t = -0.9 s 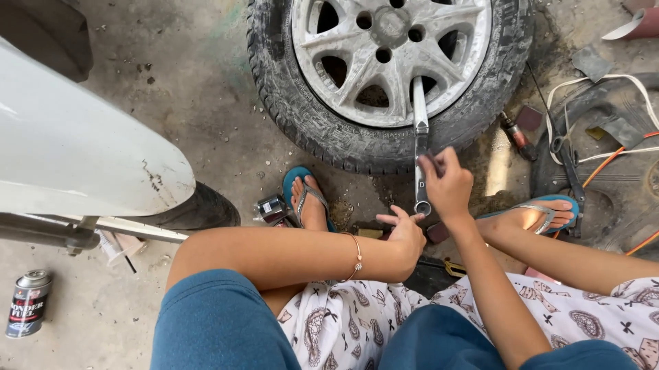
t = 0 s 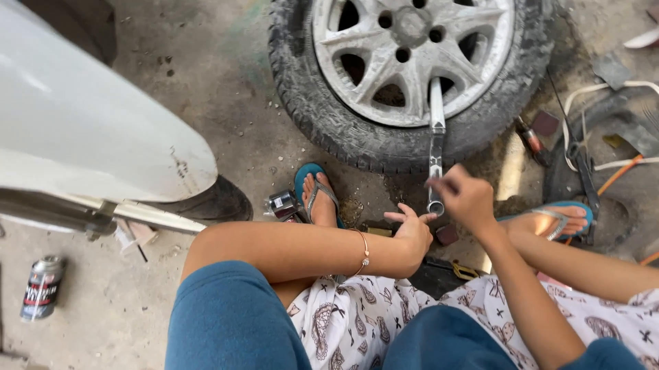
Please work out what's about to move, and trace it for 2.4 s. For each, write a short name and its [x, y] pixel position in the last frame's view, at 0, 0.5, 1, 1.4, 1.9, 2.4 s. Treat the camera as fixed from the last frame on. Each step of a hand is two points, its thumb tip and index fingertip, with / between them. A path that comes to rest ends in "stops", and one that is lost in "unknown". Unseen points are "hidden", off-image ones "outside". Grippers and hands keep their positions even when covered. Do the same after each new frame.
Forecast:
small folded piece of dark sandpaper: [447, 186] [440, 183] [464, 161] [428, 184] [470, 149] [447, 175]
right hand: [426, 183]/[443, 186] [424, 182]/[437, 186] [456, 155]/[463, 166] [417, 184]/[425, 187] [457, 145]/[468, 151] [430, 175]/[445, 180]

